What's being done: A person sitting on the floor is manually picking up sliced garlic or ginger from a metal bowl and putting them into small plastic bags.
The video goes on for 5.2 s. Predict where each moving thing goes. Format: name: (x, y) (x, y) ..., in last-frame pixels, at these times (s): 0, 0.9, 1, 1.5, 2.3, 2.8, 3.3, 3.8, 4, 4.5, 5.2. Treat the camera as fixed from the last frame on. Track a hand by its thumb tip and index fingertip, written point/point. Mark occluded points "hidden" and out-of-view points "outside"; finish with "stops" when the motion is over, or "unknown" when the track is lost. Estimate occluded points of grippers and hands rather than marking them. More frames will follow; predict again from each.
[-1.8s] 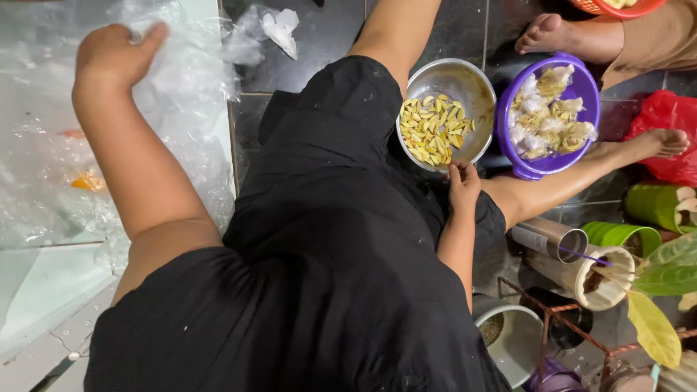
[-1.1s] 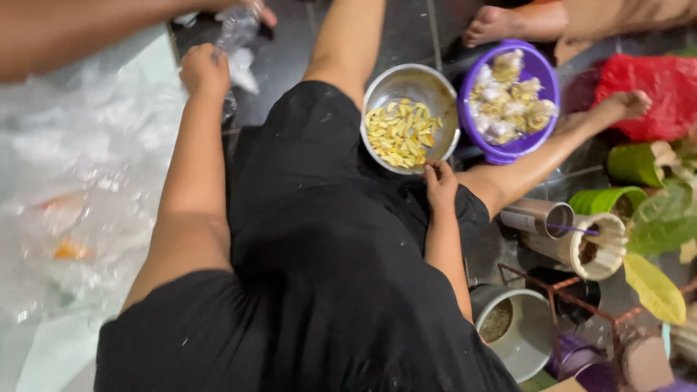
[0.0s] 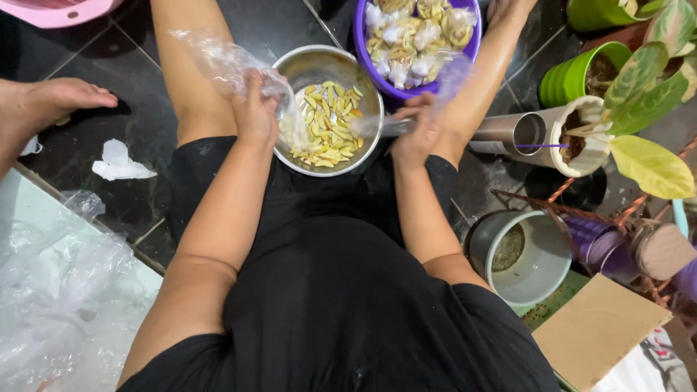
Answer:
small clear plastic bag: (248, 76) (270, 75) (272, 75) (310, 55) (316, 66) (308, 75) (292, 89) (306, 101) (307, 97) (314, 106) (328, 103)
clear plastic scrap: (441, 87) (407, 122) stops
left hand: (252, 75)/(259, 71) (267, 73)/(283, 59) (267, 74)/(286, 61) (287, 80)/(271, 73) (326, 115)/(321, 112) (321, 114)/(313, 119) (322, 118)/(312, 126) (334, 126)/(335, 122) (324, 110)/(319, 109) (332, 124)/(330, 128) (337, 133)/(325, 111)
right hand: (426, 107)/(424, 93) (324, 138)/(332, 107) (338, 126)/(339, 122) (374, 104)/(373, 103) (336, 123)/(341, 122) (343, 119)/(345, 111) (334, 124)/(344, 126) (349, 114)/(349, 111) (339, 114)/(346, 115) (345, 111)/(348, 107) (348, 108)/(347, 108)

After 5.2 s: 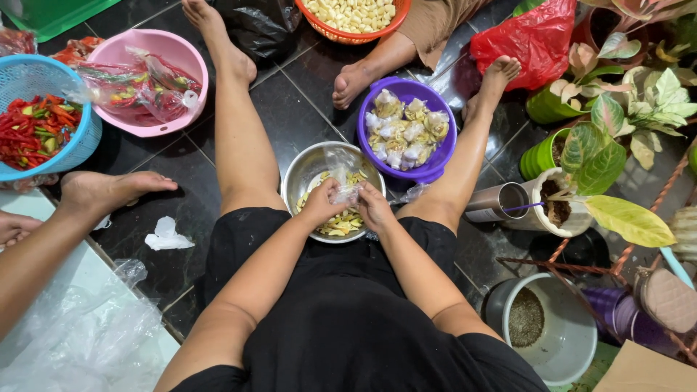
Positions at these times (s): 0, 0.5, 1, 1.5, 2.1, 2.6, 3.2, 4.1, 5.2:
small clear plastic bag: (342, 183) (338, 182) (338, 186) (325, 182) (349, 168) (337, 181) (338, 182) (340, 179) (308, 183)
left hand: (351, 207)/(340, 190) (335, 196)/(332, 193) (330, 192)/(328, 190) (342, 197)/(338, 197) (313, 173)/(293, 158) (291, 164)/(301, 155) (306, 178)/(311, 172) (291, 170)/(279, 165) (325, 186)/(295, 166)
right hand: (358, 186)/(357, 186) (349, 194)/(357, 185) (340, 210)/(334, 201) (348, 203)/(341, 199) (365, 191)/(369, 174) (360, 201)/(360, 184) (366, 200)/(361, 180) (372, 193)/(369, 177) (326, 201)/(325, 177)

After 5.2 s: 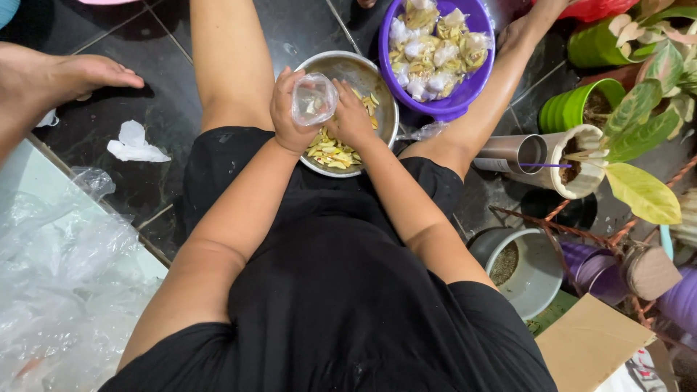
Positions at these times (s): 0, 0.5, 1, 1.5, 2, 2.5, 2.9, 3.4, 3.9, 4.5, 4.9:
small clear plastic bag: (314, 99) (317, 101) (319, 104) (324, 107) (336, 115) (342, 116) (343, 112) (349, 116) (341, 121) (338, 118) (335, 115)
handful of yellow slices: hidden hidden hidden hidden hidden hidden (348, 154) (380, 109) (350, 101) (347, 106) (344, 108)
left hand: (333, 106)/(299, 73) (335, 106)/(306, 74) (336, 105)/(308, 76) (341, 114)/(317, 76) (348, 125)/(327, 87) (354, 126)/(335, 89) (355, 120)/(338, 90) (360, 126)/(345, 95) (354, 132)/(345, 98) (355, 132)/(345, 92) (353, 130)/(343, 89)
right hand: (323, 118)/(327, 87) (321, 119)/(325, 89) (312, 157)/(329, 140) (324, 171)/(327, 147) (322, 177)/(321, 154) (338, 179)/(330, 159) (349, 165)/(341, 148) (370, 131)/(368, 114) (346, 119)/(343, 107) (341, 119)/(338, 107) (340, 128)/(339, 115)

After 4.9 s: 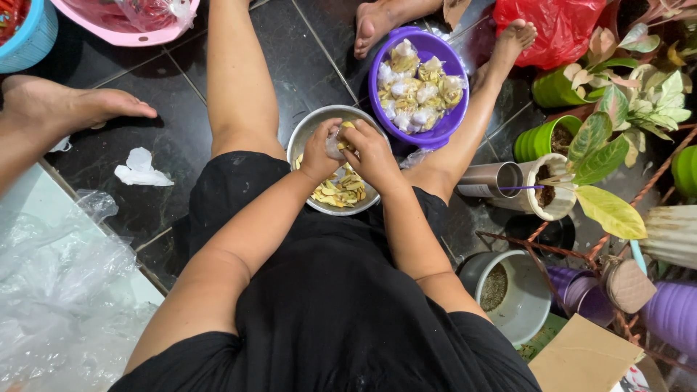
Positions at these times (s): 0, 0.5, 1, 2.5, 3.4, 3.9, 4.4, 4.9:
small clear plastic bag: (334, 144) (337, 144) (336, 142) (342, 142) (346, 148) (341, 160) (347, 156) (352, 156)
left hand: (351, 157)/(342, 120) (352, 155)/(343, 121) (350, 153)/(341, 122) (357, 156)/(336, 120) (335, 144)/(336, 141) (327, 156)/(329, 151) (333, 153)/(338, 151) (335, 157)/(346, 149)
right hand: (341, 151)/(340, 139) (341, 150)/(341, 140) (343, 150)/(343, 142) (347, 172)/(354, 151) (339, 204)/(351, 172) (343, 197)/(349, 167) (352, 189)/(350, 173) (353, 189)/(346, 172)

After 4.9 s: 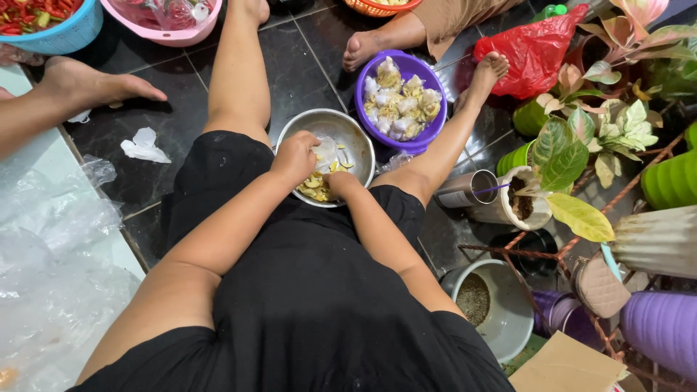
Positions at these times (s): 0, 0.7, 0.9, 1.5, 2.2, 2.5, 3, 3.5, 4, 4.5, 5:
small clear plastic bag: (325, 154) (322, 151) (322, 151) (325, 150) (325, 156) (324, 155) (323, 144) (316, 139) (317, 141) (313, 147) (319, 149)
handful of yellow slices: hidden hidden (330, 177) (359, 153) (337, 150) (330, 151) hidden hidden hidden hidden hidden
left hand: (309, 153)/(319, 147) (305, 152)/(316, 144) (305, 152)/(315, 143) (313, 156)/(321, 146) (320, 164)/(327, 151) (318, 162)/(325, 149) (309, 151)/(315, 134) (304, 147)/(310, 130) (302, 149)/(308, 133) (301, 153)/(309, 137) (307, 155)/(315, 140)
right hand: (331, 199)/(325, 184) (331, 200)/(324, 192) (333, 194)/(326, 190) (354, 165)/(355, 150) (333, 159)/(331, 143) (333, 157)/(330, 144) (341, 179)/(343, 170) (317, 198)/(320, 179) (319, 199)/(318, 190) (326, 192)/(323, 189) (338, 188)/(334, 177)

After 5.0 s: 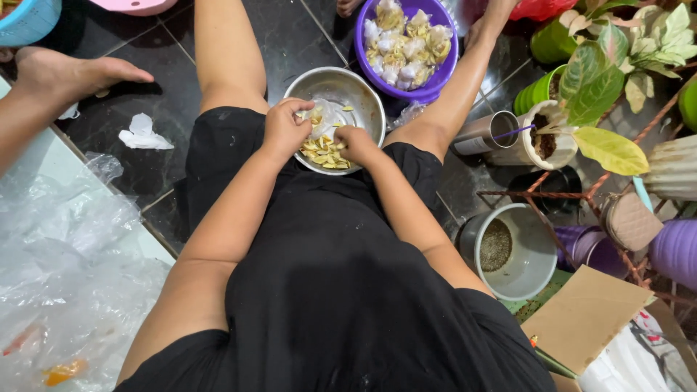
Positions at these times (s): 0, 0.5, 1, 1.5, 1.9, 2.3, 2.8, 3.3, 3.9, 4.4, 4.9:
small clear plastic bag: (318, 117) (320, 123) (319, 124) (317, 134) (326, 124) (331, 127) (337, 112) (328, 115) (325, 112) (337, 121) (306, 158)
left hand: (306, 125)/(312, 107) (308, 128)/(316, 111) (313, 132)/(313, 101) (309, 129)/(317, 112) (320, 129)/(325, 110) (324, 129)/(328, 107) (316, 106)/(327, 90) (309, 106)/(318, 95) (324, 129)/(307, 70) (335, 140)/(333, 149) (331, 144)/(315, 158)
right hand: (343, 153)/(338, 143) (329, 121)/(322, 106) (330, 126)/(327, 110) (351, 121)/(358, 105) (327, 138)/(326, 126) (338, 118)/(340, 111) (357, 105)/(358, 97) (334, 154)/(341, 80) (315, 105)/(298, 98) (380, 64)/(353, 57) (338, 122)/(324, 110)

